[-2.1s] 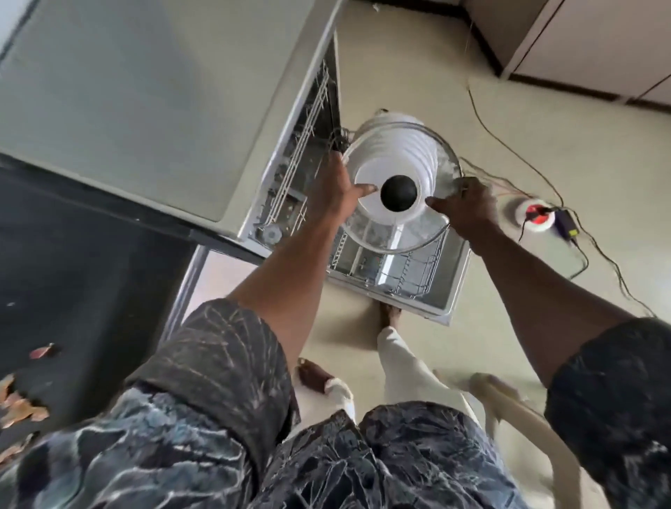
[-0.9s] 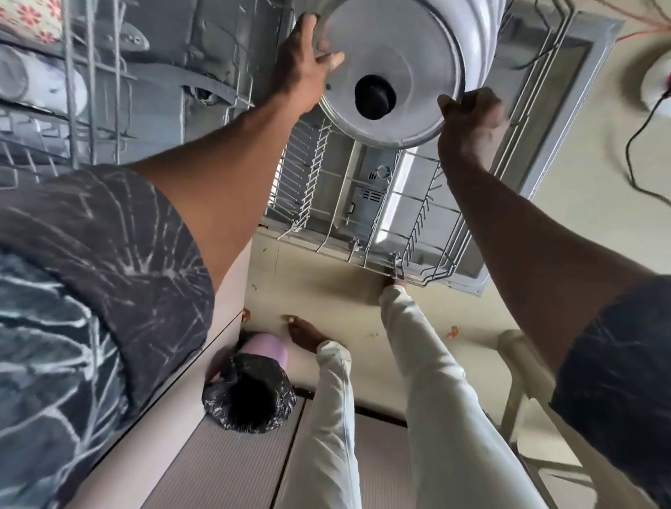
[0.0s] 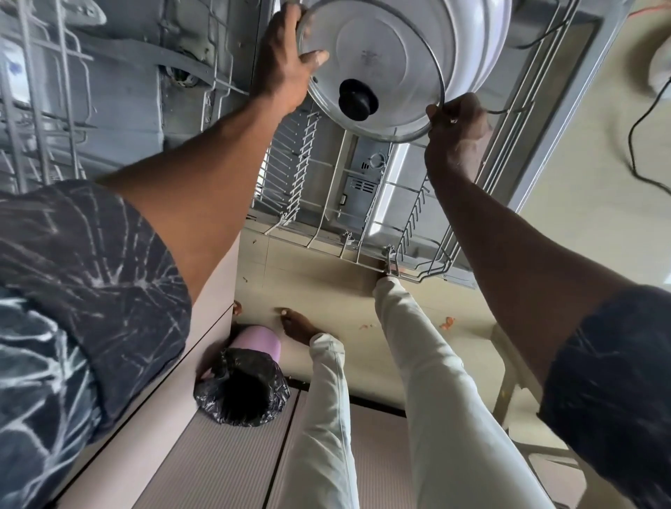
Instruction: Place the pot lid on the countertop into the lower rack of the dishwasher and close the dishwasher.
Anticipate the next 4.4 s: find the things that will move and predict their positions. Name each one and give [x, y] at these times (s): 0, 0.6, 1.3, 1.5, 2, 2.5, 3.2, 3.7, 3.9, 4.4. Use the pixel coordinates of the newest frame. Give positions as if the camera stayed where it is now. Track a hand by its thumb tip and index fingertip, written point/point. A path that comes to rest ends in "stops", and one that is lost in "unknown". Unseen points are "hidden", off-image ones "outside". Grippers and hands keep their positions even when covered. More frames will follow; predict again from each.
glass pot lid with black knob: [367, 78] [379, 99] stops
left hand: [319, 48]/[298, 18] [335, 84]/[299, 44] [319, 220]/[261, 137] [217, 380]/[123, 244] unknown
right hand: [434, 112]/[440, 123] [446, 121]/[451, 130] [339, 225]/[360, 167] [244, 359]/[276, 268] unknown

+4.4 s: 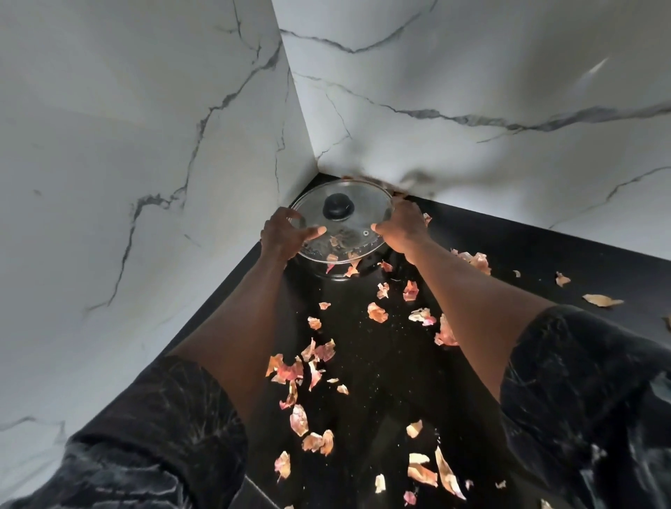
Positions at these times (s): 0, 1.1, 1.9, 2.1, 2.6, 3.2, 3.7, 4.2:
glass pot lid with black knob: [342, 219] outside hidden hidden hidden hidden outside outside
left hand: [326, 229]/[303, 219] outside unknown
right hand: [370, 229]/[384, 211] outside unknown

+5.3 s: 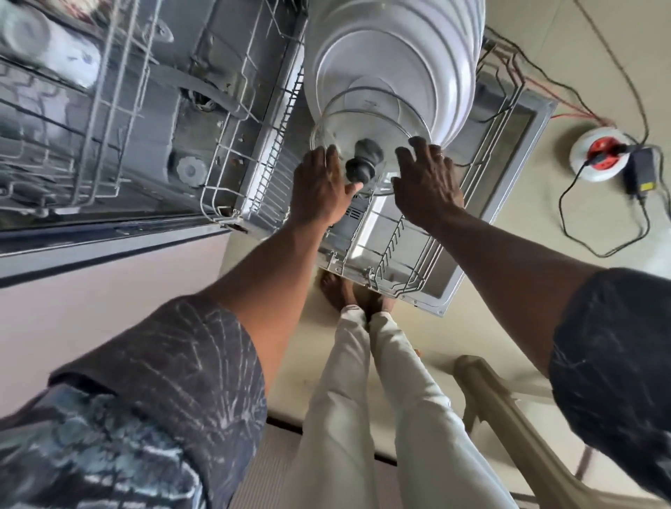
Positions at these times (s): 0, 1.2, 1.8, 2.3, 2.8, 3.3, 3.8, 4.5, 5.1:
glass pot lid with black knob: [371, 133] [371, 133] [371, 133] [371, 133] [341, 116] [289, 83] [230, 43] [175, 15] [182, 3]
glass pot lid with black knob: [365, 155] [365, 155] [365, 155] [365, 155] [337, 136] [284, 103] [224, 66] [171, 41] [174, 33]
wire lower dishwasher rack: [362, 163] [362, 163] [362, 163] [359, 160] [320, 138] [274, 111] [232, 82] [196, 62] [194, 50]
left hand: [358, 181]/[327, 146] [407, 211]/[363, 229] [471, 214]/[424, 222] [466, 203]/[452, 209] [421, 198]/[419, 189] [360, 169]/[361, 173] [295, 114]/[300, 124] [274, 119]/[222, 97] [274, 111]/[213, 93]
right hand: [399, 177]/[403, 151] [451, 159]/[427, 123] [495, 151]/[487, 128] [482, 159]/[465, 161] [450, 153]/[427, 163] [384, 121]/[372, 135] [314, 95]/[314, 104] [236, 49]/[229, 59] [233, 50]/[233, 59]

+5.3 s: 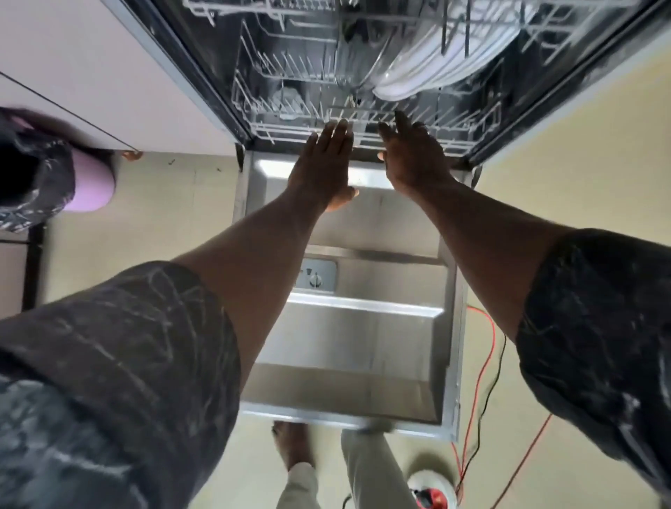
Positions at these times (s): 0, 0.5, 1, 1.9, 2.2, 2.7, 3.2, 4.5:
stainless steel dishwasher door: [351, 294] [351, 294] [346, 282] [349, 280] [346, 288] [350, 262] [362, 232] [384, 68]
left hand: [354, 188]/[346, 128] [328, 343]/[317, 294] [296, 442]/[277, 442] [288, 420]/[292, 432] [273, 465]/[277, 462] [238, 486]/[221, 452] [200, 425]/[201, 457] outside
right hand: [388, 152]/[385, 125] [370, 335]/[373, 302] [352, 439]/[355, 443] [380, 433]/[371, 437] [388, 480]/[386, 489] outside/[429, 503] [506, 436]/[505, 461] outside

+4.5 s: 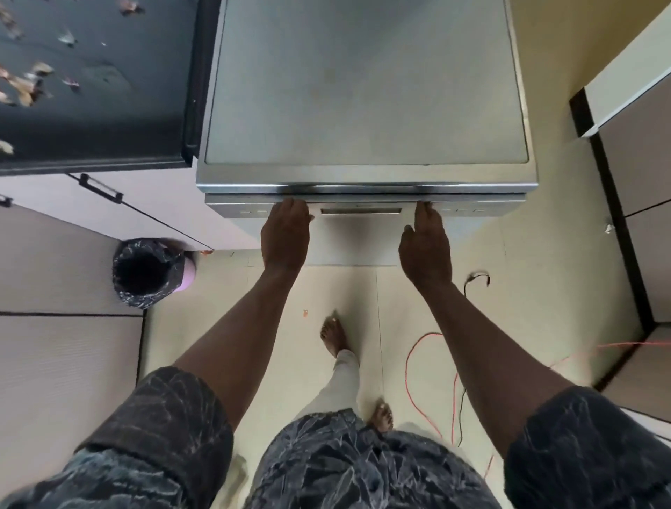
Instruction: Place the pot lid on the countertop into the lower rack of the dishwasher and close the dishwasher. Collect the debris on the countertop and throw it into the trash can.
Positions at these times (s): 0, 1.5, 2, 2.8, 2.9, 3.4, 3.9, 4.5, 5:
left hand: [308, 217]/[302, 220] [330, 136]/[302, 120] [269, 30]/[242, 12] outside outside outside outside outside outside
right hand: [413, 232]/[421, 207] [360, 131]/[375, 103] [287, 24]/outside outside outside outside outside outside outside

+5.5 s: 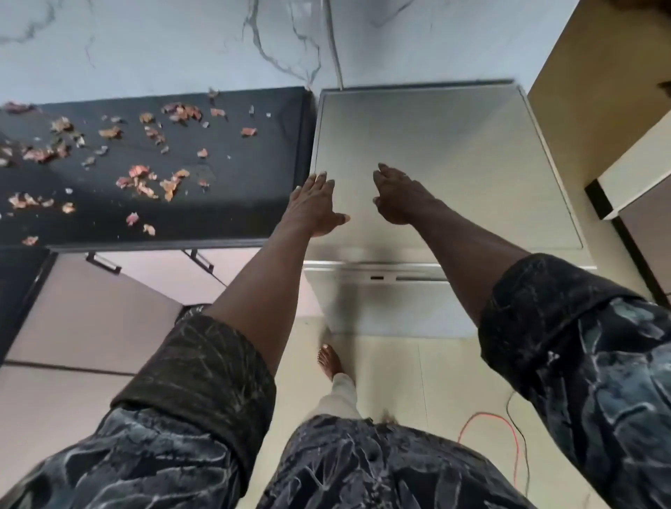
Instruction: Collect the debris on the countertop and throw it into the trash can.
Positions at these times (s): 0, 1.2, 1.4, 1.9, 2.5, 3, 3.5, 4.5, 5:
left hand: [347, 215]/[329, 176] [281, 340]/[275, 298] [278, 340]/[273, 300] [279, 348]/[273, 307] [296, 342]/[288, 301] [357, 350]/[343, 304] [361, 352]/[338, 311] [207, 289]/[181, 264] [157, 248]/[135, 229]
right hand: [378, 198]/[379, 171] [322, 320]/[330, 288] [321, 319]/[329, 288] [320, 319]/[329, 287] [332, 320]/[344, 288] [368, 334]/[387, 301] [372, 337]/[391, 307] [250, 281]/[256, 257] [200, 226]/[198, 203]

